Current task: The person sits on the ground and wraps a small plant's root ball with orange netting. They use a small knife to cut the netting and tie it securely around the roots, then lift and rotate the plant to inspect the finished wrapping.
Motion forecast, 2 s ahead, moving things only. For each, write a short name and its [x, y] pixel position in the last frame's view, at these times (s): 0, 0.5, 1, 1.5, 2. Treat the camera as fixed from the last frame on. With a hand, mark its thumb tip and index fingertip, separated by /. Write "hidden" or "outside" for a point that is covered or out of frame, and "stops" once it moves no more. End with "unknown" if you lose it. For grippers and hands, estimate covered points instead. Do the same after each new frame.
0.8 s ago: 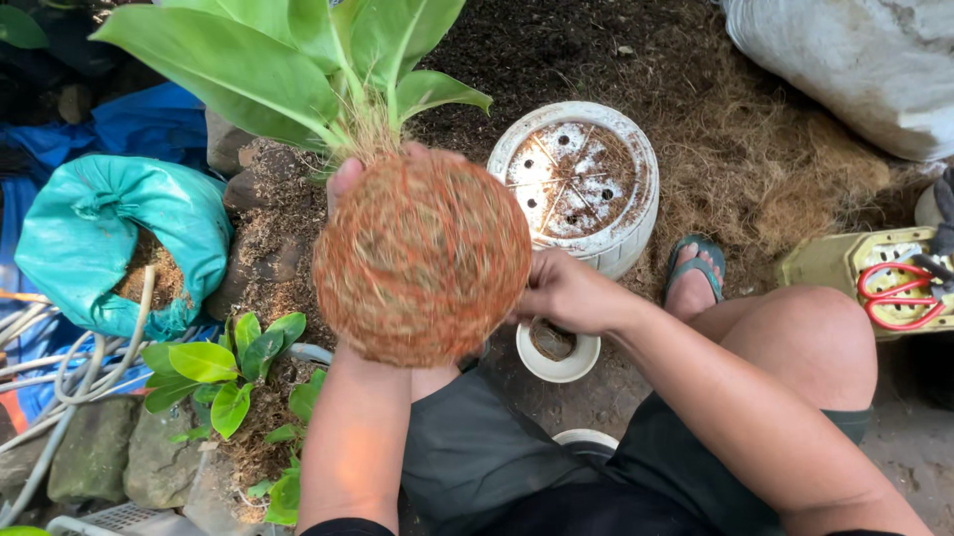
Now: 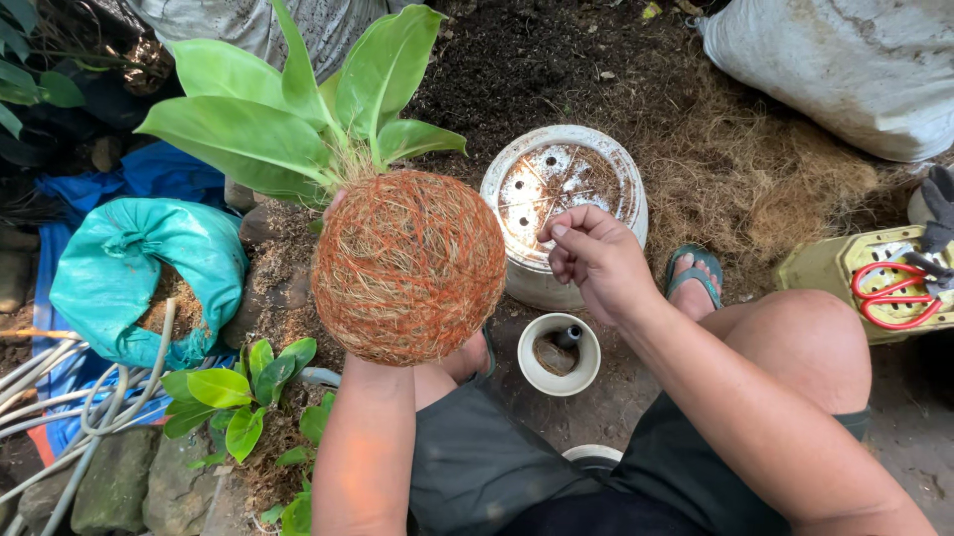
leafy plant with orange-wrapped root ball: [408, 264] [473, 294] [493, 195] [504, 189] [515, 190]
left hand: [334, 208]/[393, 194] [429, 223]/[475, 222] [491, 166]/[487, 144] [491, 182]/[475, 155] [534, 347]/[532, 338]
right hand: [560, 225]/[557, 229] [649, 149]/[647, 151] [653, 128]/[646, 140] [649, 189]/[659, 222] [610, 189]/[607, 198]

